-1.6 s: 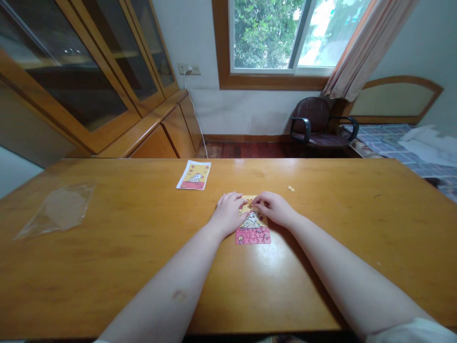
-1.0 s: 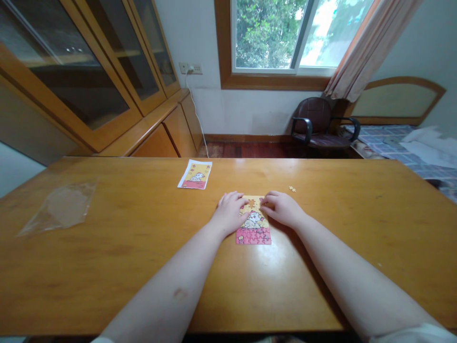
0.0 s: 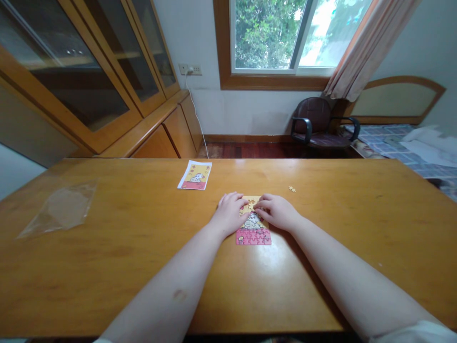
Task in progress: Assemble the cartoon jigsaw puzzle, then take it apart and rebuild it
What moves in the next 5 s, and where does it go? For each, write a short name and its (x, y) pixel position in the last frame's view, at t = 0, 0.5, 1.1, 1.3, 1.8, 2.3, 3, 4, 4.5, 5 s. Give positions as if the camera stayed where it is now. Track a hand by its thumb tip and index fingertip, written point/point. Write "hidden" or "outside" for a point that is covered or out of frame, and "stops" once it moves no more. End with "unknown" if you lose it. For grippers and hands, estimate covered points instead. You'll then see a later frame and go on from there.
small yellow jigsaw piece: (292, 189) (292, 189) (291, 187) (291, 186) (282, 187) (270, 198) (261, 200) (259, 205) (254, 204) hidden
right hand: (257, 211)/(254, 210) (256, 211)/(254, 210) (292, 188)/(295, 189) (293, 189)/(295, 191) (284, 188)/(281, 188) (273, 201)/(271, 200) (263, 205)/(260, 202) (261, 209)/(258, 208) (258, 212)/(254, 206) (258, 211)/(255, 205)

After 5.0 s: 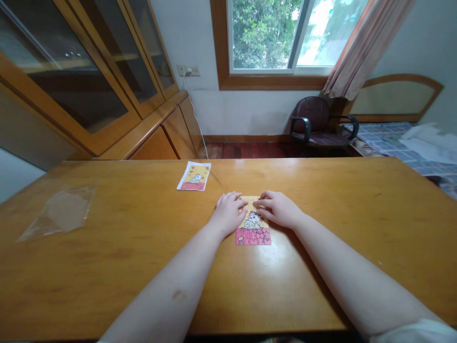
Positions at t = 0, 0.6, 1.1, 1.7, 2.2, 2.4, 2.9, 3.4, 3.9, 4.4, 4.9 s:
cartoon jigsaw puzzle: (253, 220) (253, 220) (253, 220) (253, 220) (253, 219) (256, 211) (253, 208) (251, 205) stops
left hand: (245, 209)/(248, 203) (245, 209)/(248, 203) (246, 210)/(248, 203) (248, 212)/(249, 204) (247, 212)/(249, 202) (250, 217)/(248, 195) (254, 220)/(246, 196) (245, 216)/(232, 194) unknown
right hand: (258, 210)/(254, 205) (258, 211)/(255, 205) (257, 212)/(254, 206) (255, 213)/(254, 206) (256, 211)/(255, 203) (261, 210)/(261, 196) (256, 207)/(255, 190) (261, 217)/(270, 190) unknown

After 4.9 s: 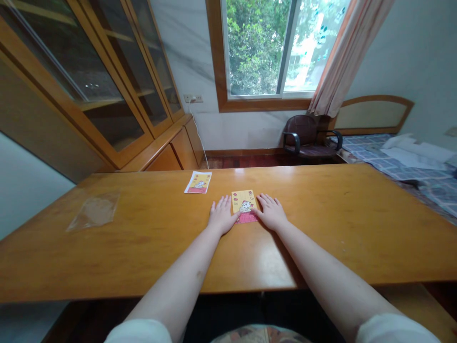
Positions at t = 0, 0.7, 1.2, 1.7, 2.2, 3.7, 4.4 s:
cartoon jigsaw puzzle: (245, 206) (244, 212) (241, 218) (240, 217) (241, 212) (241, 206) (242, 208)
left hand: (241, 210)/(232, 197) (243, 207)/(235, 196) (243, 207)/(240, 198) (240, 204)/(242, 201) (234, 197)/(239, 196) (237, 195)/(240, 196) (240, 198)/(242, 196)
right hand: (252, 208)/(258, 197) (244, 201)/(249, 196) (245, 202)/(245, 201) (242, 199)/(243, 199) (240, 199)/(240, 196) (242, 196)/(241, 195) (245, 192)/(243, 191)

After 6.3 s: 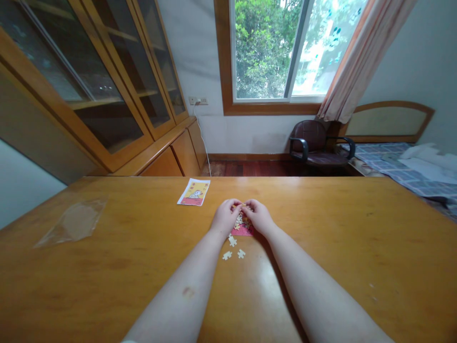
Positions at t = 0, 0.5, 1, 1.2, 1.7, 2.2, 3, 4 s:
left hand: (240, 206)/(241, 206) (237, 207)/(238, 207) (240, 210)/(243, 206) (239, 207)/(241, 206) (240, 207)/(242, 206) (234, 208)/(236, 208) (236, 213)/(235, 211) (246, 237)/(242, 228)
right hand: (242, 208)/(243, 209) (249, 205)/(247, 202) (247, 205)/(244, 200) (244, 206)/(244, 203) (246, 205)/(246, 204) (249, 207)/(248, 207) (249, 216)/(252, 216) (255, 203)/(256, 208)

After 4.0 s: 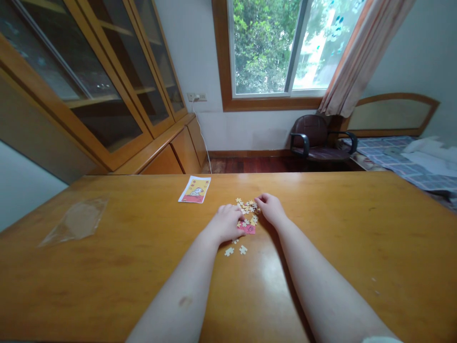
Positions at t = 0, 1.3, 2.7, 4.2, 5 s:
left hand: (247, 233)/(244, 224) (238, 202)/(242, 198) (240, 206)/(244, 205) (240, 206)/(241, 204) (245, 205)/(247, 203)
right hand: (256, 199)/(257, 204) (247, 203)/(246, 200) (248, 204)/(248, 201) (250, 206)/(246, 205) (244, 209)/(244, 209)

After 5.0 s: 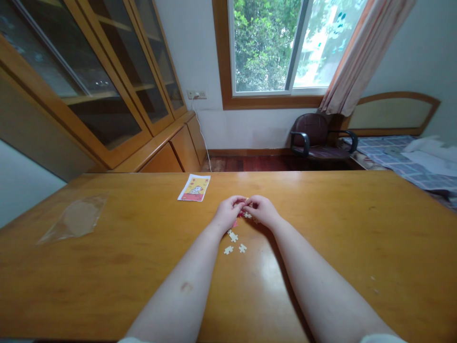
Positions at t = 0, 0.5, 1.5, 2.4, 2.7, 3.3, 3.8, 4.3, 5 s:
left hand: (245, 204)/(246, 201) (242, 201)/(244, 200) (234, 224)/(229, 217) (237, 207)/(241, 206) (233, 203)/(239, 200) (233, 213)/(239, 209) (233, 202)/(236, 199) stops
right hand: (244, 208)/(244, 208) (249, 202)/(251, 204) (255, 197)/(255, 202) (246, 206)/(246, 206) (238, 219)/(238, 208) (243, 215)/(240, 209) (245, 205)/(245, 204) (250, 200)/(247, 197) (255, 193)/(252, 198)

